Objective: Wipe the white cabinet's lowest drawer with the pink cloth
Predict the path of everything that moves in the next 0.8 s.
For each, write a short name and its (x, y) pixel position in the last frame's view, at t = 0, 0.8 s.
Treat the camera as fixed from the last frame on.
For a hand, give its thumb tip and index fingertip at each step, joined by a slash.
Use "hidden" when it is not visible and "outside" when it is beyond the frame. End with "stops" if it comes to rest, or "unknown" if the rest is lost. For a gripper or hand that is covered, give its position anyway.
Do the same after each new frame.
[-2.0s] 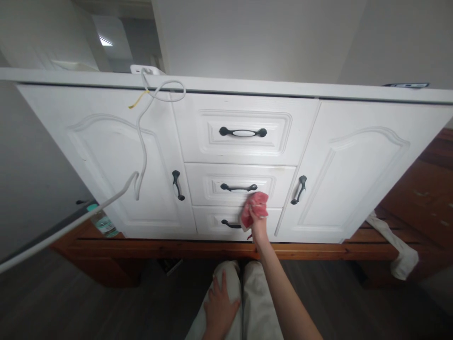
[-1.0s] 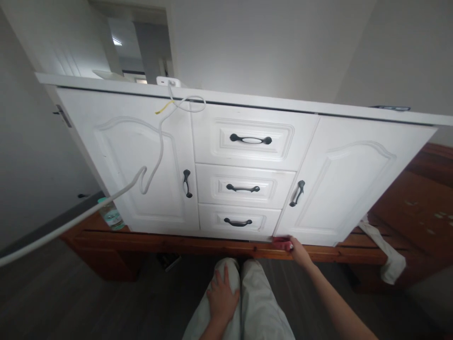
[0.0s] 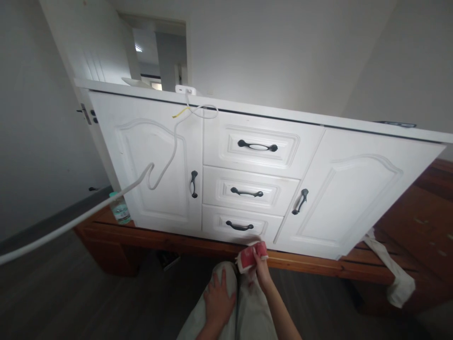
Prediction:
pink cloth: (251, 256) (249, 284)
left hand: (229, 294)/(223, 270) (234, 247)/(235, 242)
right hand: (254, 251)/(253, 248) (257, 283)/(249, 278)

